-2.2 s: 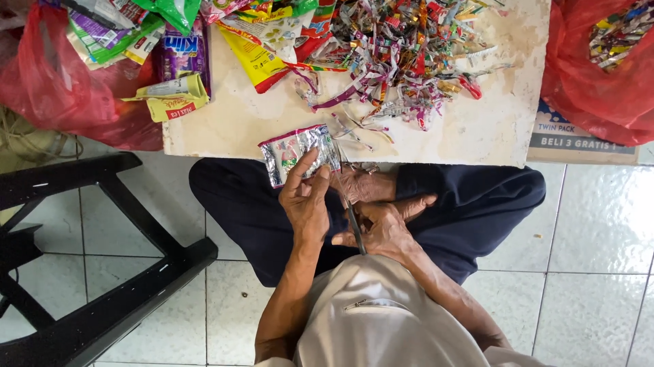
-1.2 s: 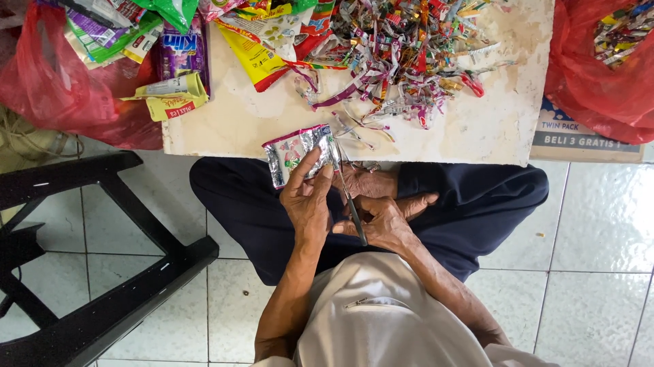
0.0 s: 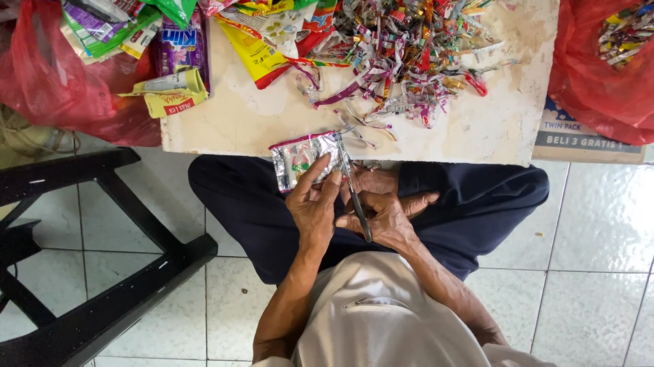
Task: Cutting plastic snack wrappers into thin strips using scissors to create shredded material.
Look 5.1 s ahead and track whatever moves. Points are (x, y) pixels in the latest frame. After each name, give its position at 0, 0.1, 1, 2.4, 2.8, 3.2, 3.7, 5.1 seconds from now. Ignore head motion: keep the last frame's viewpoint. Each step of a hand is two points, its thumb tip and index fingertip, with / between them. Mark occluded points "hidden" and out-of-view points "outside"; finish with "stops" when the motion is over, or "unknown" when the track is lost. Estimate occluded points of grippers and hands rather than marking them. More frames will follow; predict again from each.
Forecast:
pink and green foil sachet: (307, 160) (306, 160) (312, 161) (314, 163) (316, 165) (316, 165) (319, 168) (307, 154)
black-handled scissors: (354, 197) (353, 196) (356, 189) (357, 183) (359, 182) (358, 180) (360, 180) (352, 204)
left hand: (342, 177)/(327, 158) (345, 178)/(329, 158) (353, 178)/(333, 157) (351, 181)/(337, 165) (349, 186)/(335, 168) (347, 182)/(335, 164) (345, 188)/(336, 169) (336, 167)/(322, 152)
right hand: (346, 212)/(348, 211) (339, 223)/(343, 209) (342, 221)/(345, 199) (340, 203)/(345, 191) (339, 210)/(345, 198) (342, 204)/(349, 200) (338, 208)/(349, 204) (343, 229)/(346, 212)

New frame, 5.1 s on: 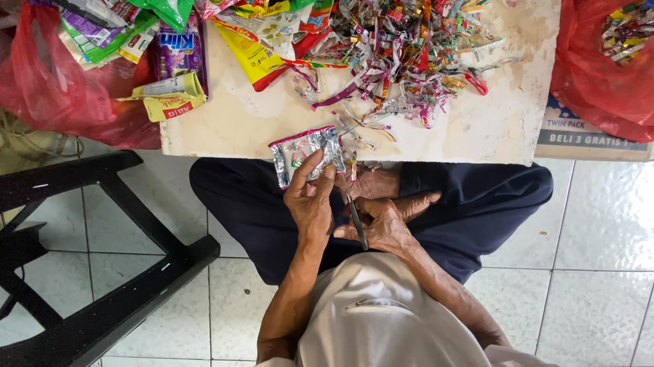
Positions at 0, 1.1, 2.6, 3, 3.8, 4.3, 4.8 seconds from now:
right hand: (342, 231)/(346, 213) (343, 232)/(347, 216) (337, 229)/(344, 218) (339, 229)/(344, 215) (335, 219)/(344, 218) (336, 214)/(339, 208) (334, 218)/(341, 214)

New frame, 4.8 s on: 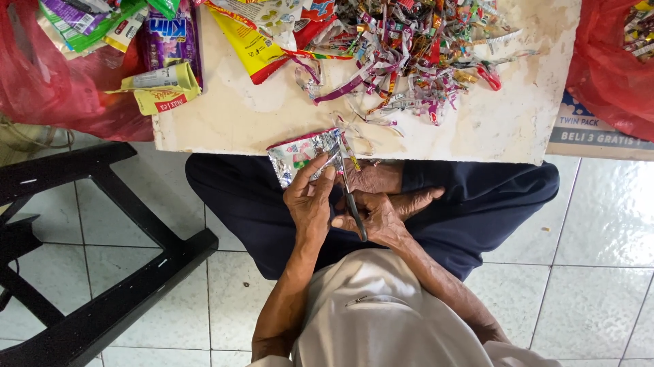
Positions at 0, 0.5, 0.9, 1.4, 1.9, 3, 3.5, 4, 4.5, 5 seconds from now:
pink and green foil sachet: (304, 157) (301, 156) (302, 158) (308, 166) (312, 163) (316, 139) (331, 138) (333, 156) (340, 156) (335, 154)
black-handled scissors: (348, 196) (347, 194) (349, 197) (353, 198) (358, 185) (370, 158) (375, 163) (369, 176) (366, 175) (366, 192)
left hand: (332, 169)/(323, 154) (331, 169)/(320, 155) (334, 169)/(324, 157) (338, 178)/(330, 163) (341, 176)/(336, 163) (351, 159)/(349, 144) (350, 162)/(321, 124) (339, 148)/(337, 123) (337, 146)/(340, 153) (318, 137)/(329, 121)
right hand: (335, 218)/(342, 212) (334, 218)/(339, 209) (338, 223)/(347, 217) (339, 225)/(349, 211) (338, 207)/(343, 188) (347, 189)/(366, 194) (354, 190)/(365, 183) (351, 209)/(372, 196) (358, 205)/(382, 187) (355, 227)/(356, 209)

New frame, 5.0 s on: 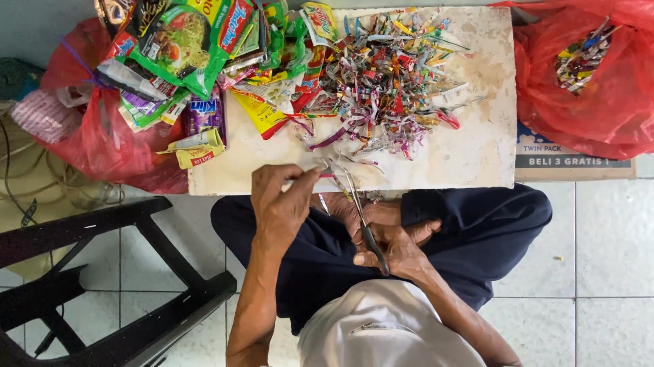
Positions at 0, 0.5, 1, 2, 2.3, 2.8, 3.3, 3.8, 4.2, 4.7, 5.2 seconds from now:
pink and green foil sachet: (323, 185) (324, 197) (313, 201) (311, 183) (311, 182) (315, 182) (315, 183) (313, 184) (311, 179) (309, 183) (309, 187)
black-handled scissors: (363, 224) (375, 198) (372, 200) (355, 222) (355, 221) (356, 220) (359, 220) (359, 219) (358, 218) (356, 217) (353, 214)
left hand: (308, 172)/(317, 160) (332, 214)/(340, 211) (334, 221)/(331, 205) (338, 197)/(327, 186) (337, 198)/(326, 186) (341, 198)/(332, 186) (341, 201)/(332, 191) (340, 200)/(333, 189) (339, 197)/(331, 184) (334, 197)/(319, 183) (347, 204)/(321, 185)
right hand: (355, 257)/(356, 241) (347, 218)/(353, 214) (342, 216)/(351, 213) (342, 251)/(358, 239) (347, 252)/(353, 234) (346, 244)/(353, 237) (349, 251)/(355, 234) (350, 246)/(357, 233) (347, 244)/(354, 234) (339, 248)/(345, 239) (337, 242)/(346, 244)

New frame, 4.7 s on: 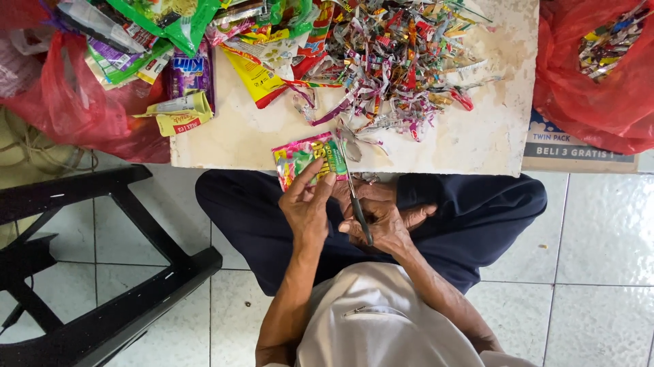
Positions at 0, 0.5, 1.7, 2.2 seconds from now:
left hand: (333, 177)/(316, 161) (346, 186)/(319, 163) (330, 174)/(310, 160) (323, 170)/(303, 160)
right hand: (335, 231)/(340, 222) (334, 225)/(342, 228) (347, 220)/(353, 213) (340, 226)/(347, 219)

